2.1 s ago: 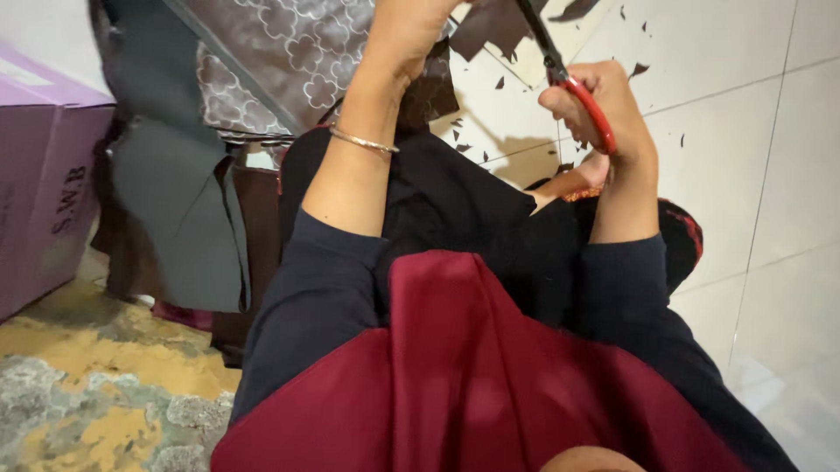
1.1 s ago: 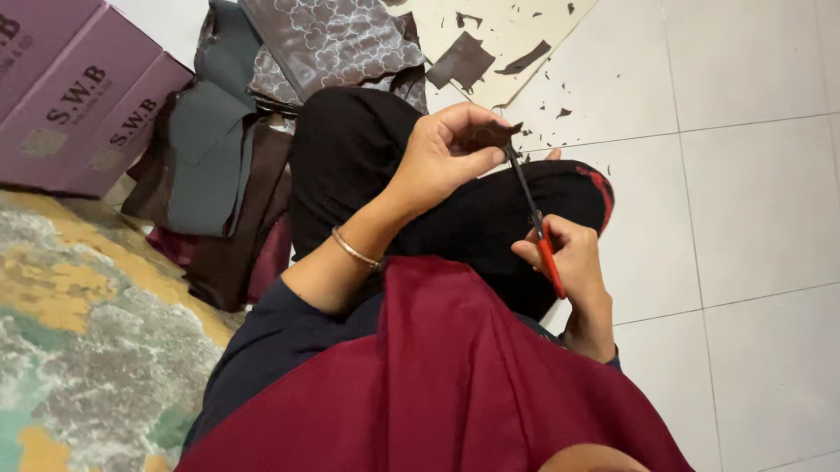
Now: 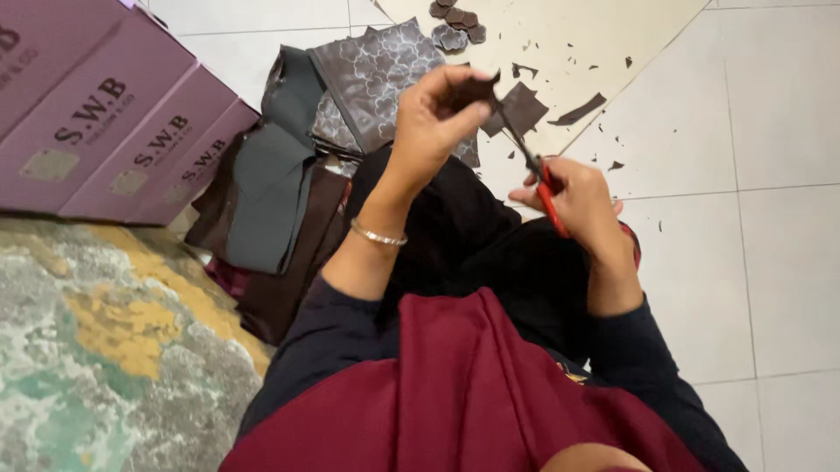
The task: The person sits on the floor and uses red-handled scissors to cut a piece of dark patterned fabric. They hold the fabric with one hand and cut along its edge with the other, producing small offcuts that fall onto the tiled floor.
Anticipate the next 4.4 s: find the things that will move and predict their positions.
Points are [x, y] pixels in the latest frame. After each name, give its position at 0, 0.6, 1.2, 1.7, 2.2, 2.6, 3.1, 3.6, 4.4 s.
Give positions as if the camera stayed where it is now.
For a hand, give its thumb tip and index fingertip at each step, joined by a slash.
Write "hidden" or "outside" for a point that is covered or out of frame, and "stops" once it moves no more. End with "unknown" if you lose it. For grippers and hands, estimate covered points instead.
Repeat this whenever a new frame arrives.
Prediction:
red-handled scissors: [538, 173] [518, 108] [520, 116] [521, 125] [535, 108] [565, 98] [540, 114] [523, 118] [519, 122]
small dark brown patterned fabric piece: [472, 92] [471, 33] [473, 45] [466, 58] [495, 45] [493, 47] [490, 50] [467, 59] [466, 62]
left hand: [486, 108]/[486, 80] [485, 45]/[482, 24] [486, 57]/[484, 37] [476, 54]/[478, 50] [455, 43]/[455, 22] [460, 91]/[469, 45] [462, 63]/[464, 49] [472, 52]/[475, 48] [470, 55]/[474, 49]
right hand: [513, 195]/[535, 183] [498, 124]/[531, 135] [501, 129]/[529, 138] [502, 138]/[538, 146] [518, 122]/[543, 134] [543, 104]/[555, 122] [526, 128]/[557, 141] [508, 133]/[544, 144] [504, 136]/[532, 145]

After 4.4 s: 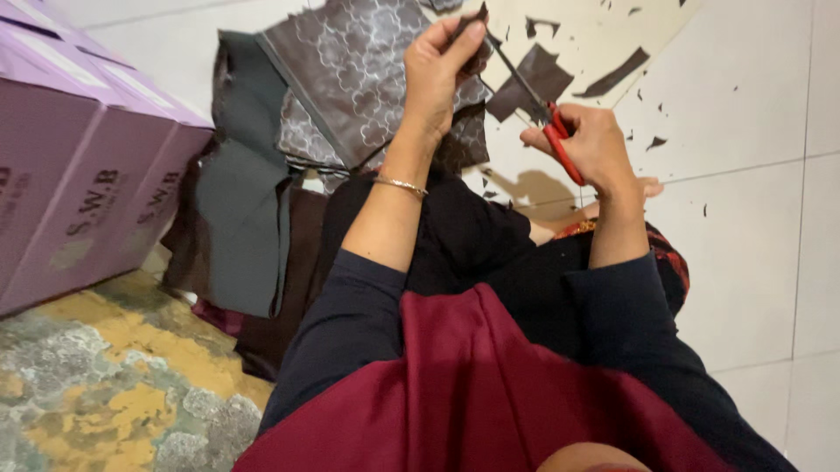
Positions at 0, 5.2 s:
right hand: [525, 137]/[561, 143] [521, 141]/[536, 151]

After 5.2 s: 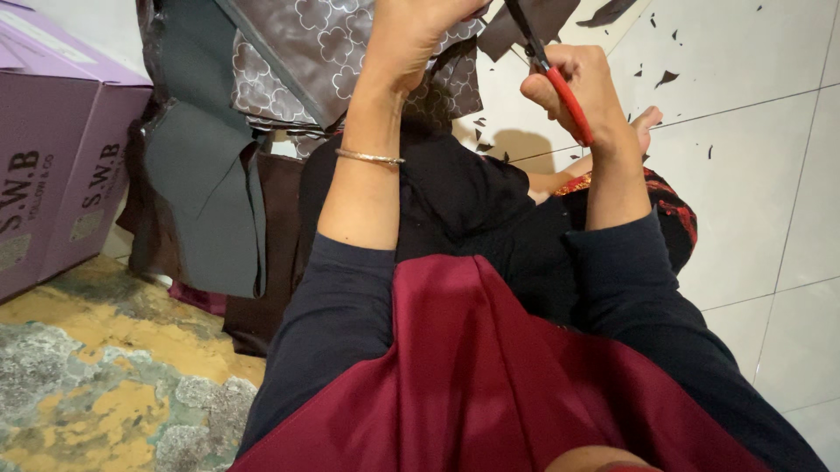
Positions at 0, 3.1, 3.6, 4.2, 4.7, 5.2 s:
right hand: [523, 83]/[538, 93] [542, 85]/[545, 93] [542, 77]/[546, 95] [549, 82]/[536, 95] [537, 66]/[520, 91] [533, 63]/[513, 89]

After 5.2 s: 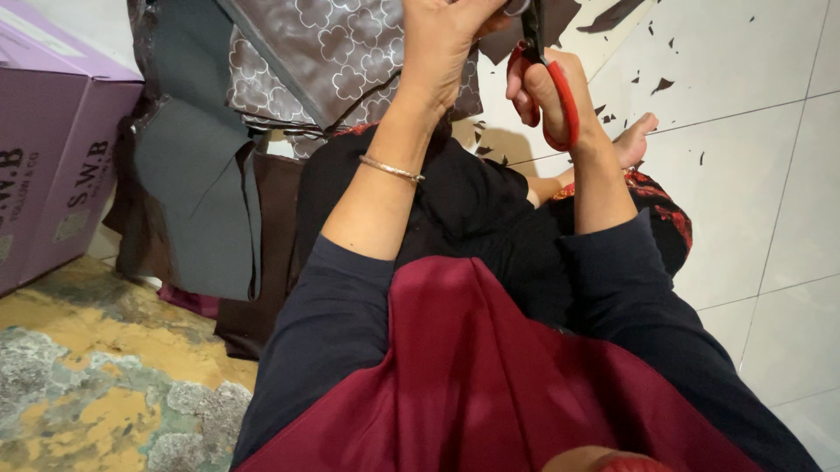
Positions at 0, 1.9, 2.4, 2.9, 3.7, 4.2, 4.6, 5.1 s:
red-handled scissors: [537, 52] [547, 58] [556, 60] [561, 60] [563, 62] [569, 74] [589, 58] [590, 59]
small dark brown patterned fabric piece: [509, 13] [516, 17] [511, 22] [508, 26] hidden hidden hidden [524, 57]
right hand: [538, 69]/[515, 94] [551, 82]/[536, 101] [538, 77]/[549, 99] [555, 88]/[556, 100] [550, 84]/[562, 102] [559, 92]/[578, 115] [574, 84]/[573, 90] [547, 42]/[554, 40]

